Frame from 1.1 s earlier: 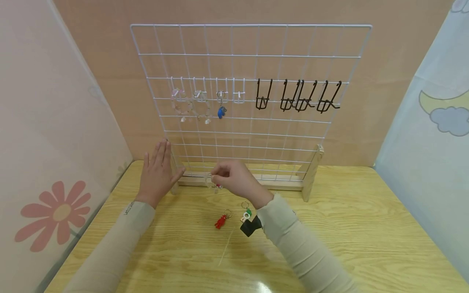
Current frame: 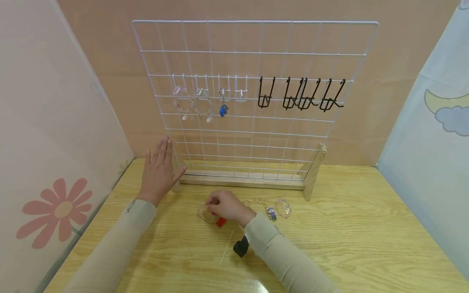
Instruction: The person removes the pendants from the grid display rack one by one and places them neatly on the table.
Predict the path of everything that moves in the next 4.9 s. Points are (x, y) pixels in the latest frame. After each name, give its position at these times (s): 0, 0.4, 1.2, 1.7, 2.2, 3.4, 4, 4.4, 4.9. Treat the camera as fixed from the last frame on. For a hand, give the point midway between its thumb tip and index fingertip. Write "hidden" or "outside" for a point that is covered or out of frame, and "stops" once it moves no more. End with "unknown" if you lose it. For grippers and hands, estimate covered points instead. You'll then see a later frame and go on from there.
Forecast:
blue charm keychain: (224, 109) (224, 109) (224, 109) (224, 109) (224, 109) (219, 114) (222, 119) (221, 117) (220, 126)
right hand: (208, 210) (212, 207) (221, 170) (231, 131) (228, 111) (220, 105) (221, 104) (222, 101) (220, 113)

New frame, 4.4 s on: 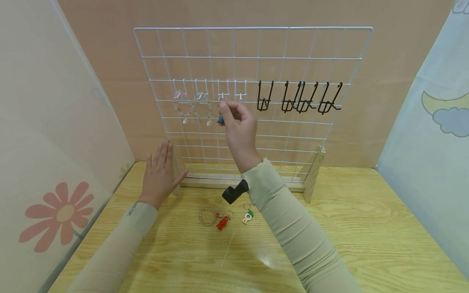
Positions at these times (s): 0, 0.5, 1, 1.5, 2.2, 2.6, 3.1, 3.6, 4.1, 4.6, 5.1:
blue charm keychain: (221, 120) (220, 128) (216, 161) (221, 185) (221, 201) (220, 204) stops
right hand: (222, 104) (220, 116) (217, 151) (217, 179) (218, 198) (216, 201) (218, 195) (217, 171) (220, 135) (215, 113) (209, 108)

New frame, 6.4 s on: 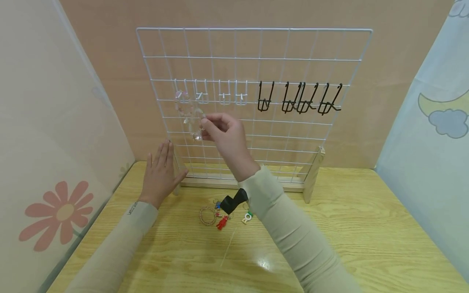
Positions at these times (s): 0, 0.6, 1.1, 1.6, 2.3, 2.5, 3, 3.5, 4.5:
clear greenish bead bracelet: (196, 125) (210, 164) (201, 190) (186, 210) (185, 217) (184, 221) stops
right hand: (203, 120) (215, 159) (203, 186) (187, 207) (190, 214) (191, 214) (197, 199) (204, 170) (197, 117)

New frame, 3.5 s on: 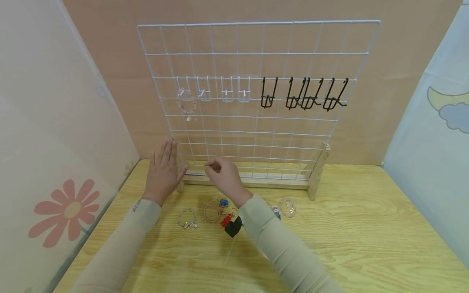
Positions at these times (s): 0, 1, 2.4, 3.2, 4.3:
pale pink bead bracelet: (188, 104) (188, 104) (179, 109) (174, 121) (218, 183)
right hand: (207, 168) (199, 114) (179, 110) (175, 115) (219, 180)

